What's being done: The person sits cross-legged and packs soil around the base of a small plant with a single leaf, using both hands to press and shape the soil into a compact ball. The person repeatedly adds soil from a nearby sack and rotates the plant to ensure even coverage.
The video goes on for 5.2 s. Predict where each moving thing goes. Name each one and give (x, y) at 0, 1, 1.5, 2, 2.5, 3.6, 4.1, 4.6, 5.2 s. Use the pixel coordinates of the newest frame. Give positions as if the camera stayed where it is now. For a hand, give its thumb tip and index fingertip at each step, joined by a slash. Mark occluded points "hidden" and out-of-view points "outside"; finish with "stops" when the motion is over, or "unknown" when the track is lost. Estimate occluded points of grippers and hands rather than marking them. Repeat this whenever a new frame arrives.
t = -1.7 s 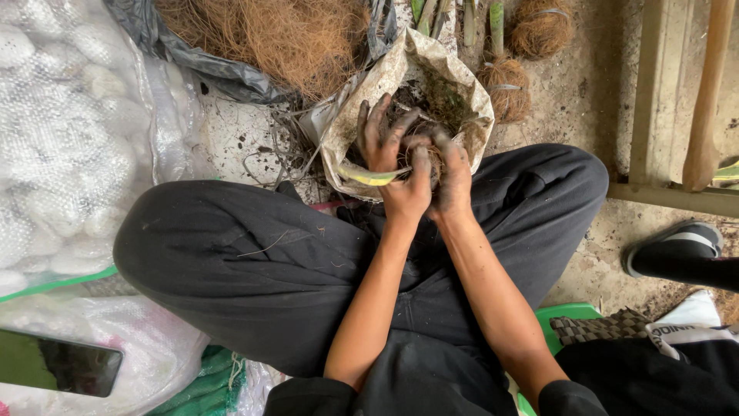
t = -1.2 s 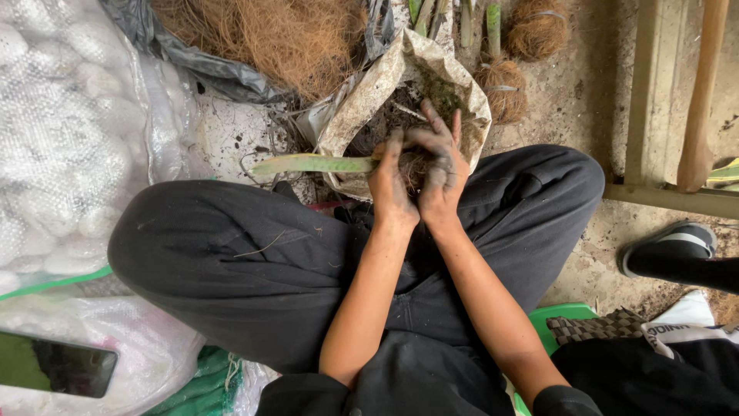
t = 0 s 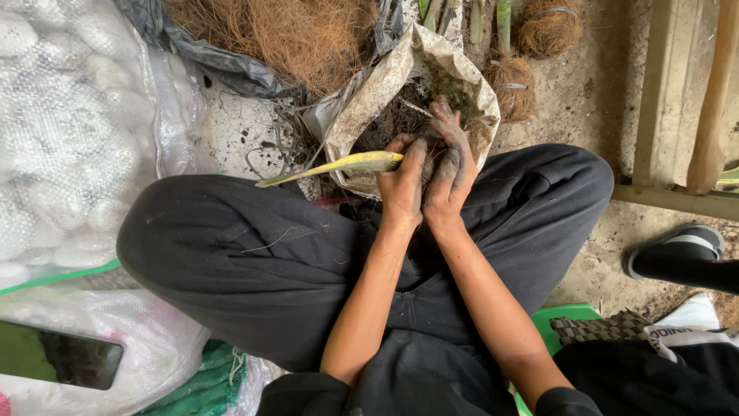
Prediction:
single-leaf plant with soil ball: (410, 163) (405, 168) (416, 169) (425, 163) (409, 168) (411, 167) (421, 158) (417, 162) (426, 172)
left hand: (421, 141)/(419, 136) (395, 143)/(407, 139) (402, 150)/(394, 113) (411, 148)/(425, 108) (402, 142)/(412, 136) (404, 143)/(419, 143) (417, 143)/(423, 124) (402, 150)/(411, 145) (433, 153)/(409, 114)
right hand: (451, 147)/(435, 112) (435, 159)/(406, 137) (454, 145)/(427, 132) (427, 163)/(428, 147) (443, 161)/(426, 118) (438, 165)/(423, 154) (479, 142)/(437, 117) (463, 175)/(428, 159) (454, 139)/(426, 142)

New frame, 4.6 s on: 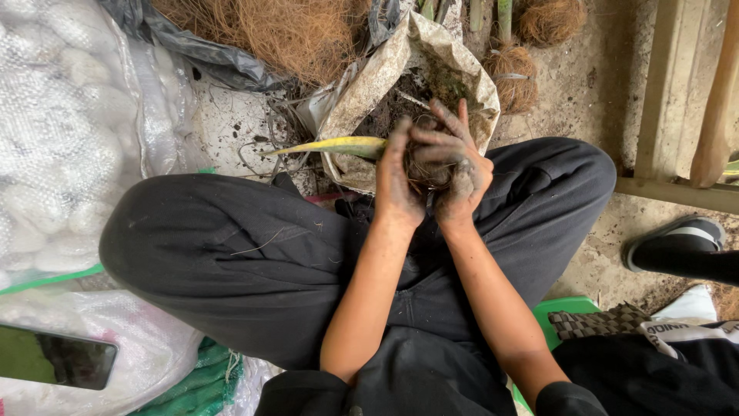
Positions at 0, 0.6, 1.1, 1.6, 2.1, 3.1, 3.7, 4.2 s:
single-leaf plant with soil ball: (413, 156) (423, 167) (412, 160) (425, 156) (435, 159) (438, 158) (438, 160) (434, 167)
left hand: (398, 143)/(408, 137) (430, 148)/(405, 107) (400, 136)/(413, 128) (440, 139)/(434, 117) (456, 152)/(455, 128) (459, 155)/(457, 148) (436, 139)/(448, 107) (427, 132)/(451, 98)
right hand: (461, 171)/(425, 154) (452, 132)/(423, 135) (446, 156)/(425, 129) (477, 128)/(448, 93) (477, 126)/(437, 114) (470, 135)/(443, 130) (477, 147)/(466, 138) (470, 173)/(462, 154)

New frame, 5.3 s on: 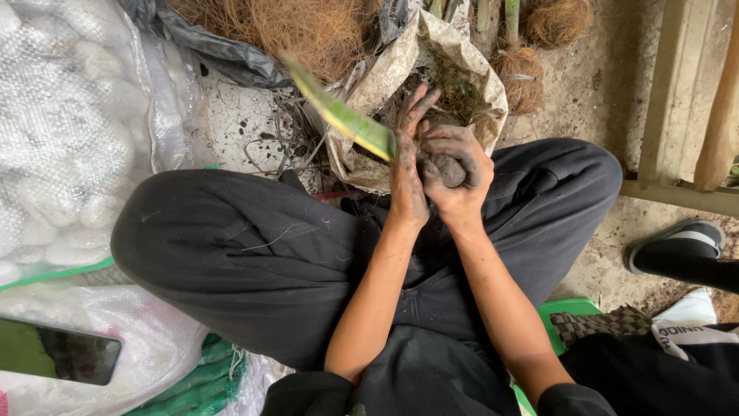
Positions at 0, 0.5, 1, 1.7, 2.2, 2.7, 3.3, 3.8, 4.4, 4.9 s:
single-leaf plant with soil ball: (430, 159) (441, 167) (438, 164) (439, 170) (418, 160) (436, 171) (413, 166) (427, 166) (417, 166) (412, 162)
left hand: (397, 138)/(422, 92) (441, 145)/(439, 102) (446, 145)/(444, 113) (457, 149)/(457, 129) (404, 138)/(421, 125) (447, 146)/(442, 112) (404, 143)/(413, 136) (429, 140)/(417, 113) (409, 135)/(412, 135) (399, 134)/(416, 115)
right hand: (425, 167)/(434, 147) (485, 152)/(457, 139) (451, 160)/(458, 127) (500, 141)/(449, 106) (449, 163)/(420, 148) (481, 139)/(432, 124) (434, 158)/(416, 130) (446, 143)/(414, 141) (468, 157)/(455, 99) (440, 157)/(426, 144)

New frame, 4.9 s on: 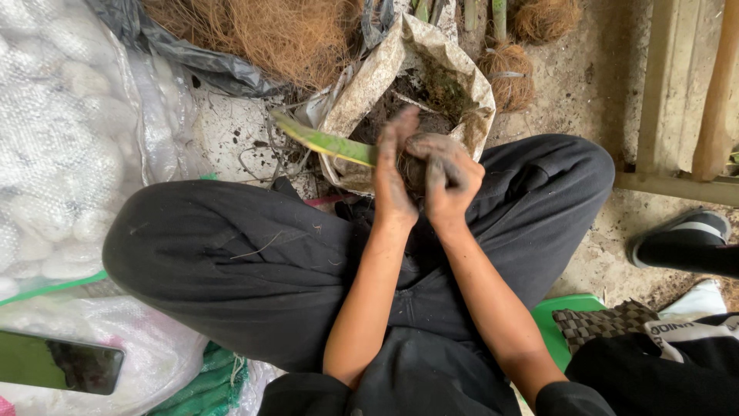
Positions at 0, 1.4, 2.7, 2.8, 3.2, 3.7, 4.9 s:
single-leaf plant with soil ball: (405, 163) (403, 175) (351, 161) (352, 161) (357, 160) (360, 158) (388, 175)
large lump of dark soil: hidden hidden (405, 132) (405, 132) (405, 132) (413, 133) (418, 124)
left hand: (391, 136)/(407, 116) (390, 145)/(403, 136) (334, 136)/(339, 128) (335, 139)/(336, 131) (345, 134)/(349, 131) (350, 132)/(358, 130) (416, 157)/(381, 115)
right hand: (432, 157)/(418, 145) (413, 181)/(402, 151) (414, 175)/(431, 113) (415, 170)/(434, 113) (416, 161)/(437, 102) (412, 167)/(446, 109) (421, 142)/(447, 100)

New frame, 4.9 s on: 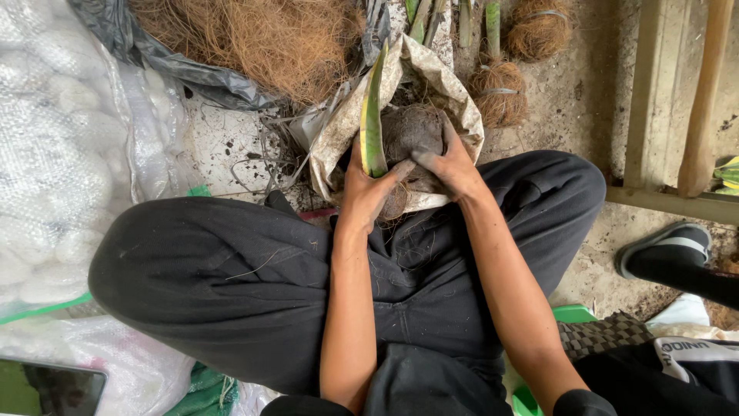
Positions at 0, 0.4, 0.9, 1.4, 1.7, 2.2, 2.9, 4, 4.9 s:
single-leaf plant with soil ball: (382, 187) (384, 189) (384, 188) (380, 188) (376, 191) (372, 190) (360, 197) (371, 171) (390, 170)
left hand: (411, 170)/(375, 127) (408, 166)/(382, 134) (405, 168)/(388, 148) (396, 165)/(381, 140) (393, 167)/(380, 142) (389, 169)/(380, 172) (376, 174)/(366, 157) (368, 146)/(357, 127) (387, 153)/(373, 134)
right hand: (415, 154)/(441, 112) (413, 147)/(423, 113) (428, 140)/(433, 116) (455, 112)/(439, 116) (456, 107)/(445, 104) (412, 159)/(437, 106) (423, 154)/(435, 112) (409, 181)/(407, 164) (404, 196)/(398, 131)

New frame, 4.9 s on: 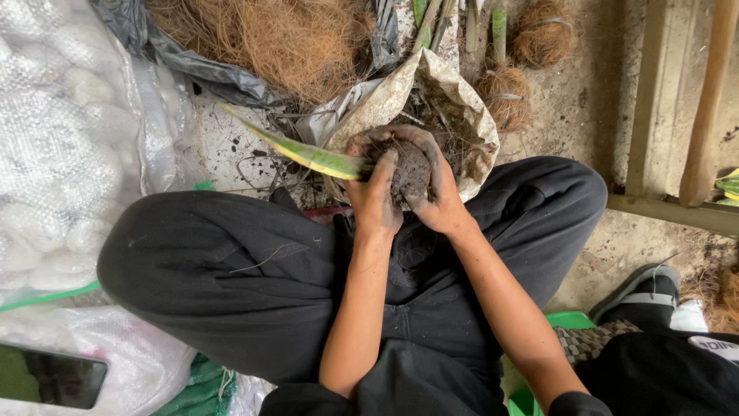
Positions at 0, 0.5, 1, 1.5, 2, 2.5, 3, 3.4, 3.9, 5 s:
single-leaf plant with soil ball: (394, 171) (400, 184) (405, 171) (401, 176) (412, 178) (405, 176) (405, 179) (407, 182) (404, 179) (400, 183)
left hand: (391, 154)/(377, 136) (409, 162)/(408, 150) (390, 152)/(420, 137) (407, 151)/(402, 143) (433, 163)/(434, 160) (406, 154)/(412, 151) (410, 158)/(405, 136) (427, 162)/(396, 107) (402, 154)/(407, 154) (400, 161)/(400, 149)
right hand: (407, 197)/(403, 133) (431, 144)/(397, 138) (450, 152)/(438, 126) (422, 160)/(408, 142) (464, 127)/(413, 131) (502, 113)/(421, 104) (420, 154)/(401, 145) (421, 149)/(406, 151) (487, 147)/(461, 125) (426, 155)/(433, 115)

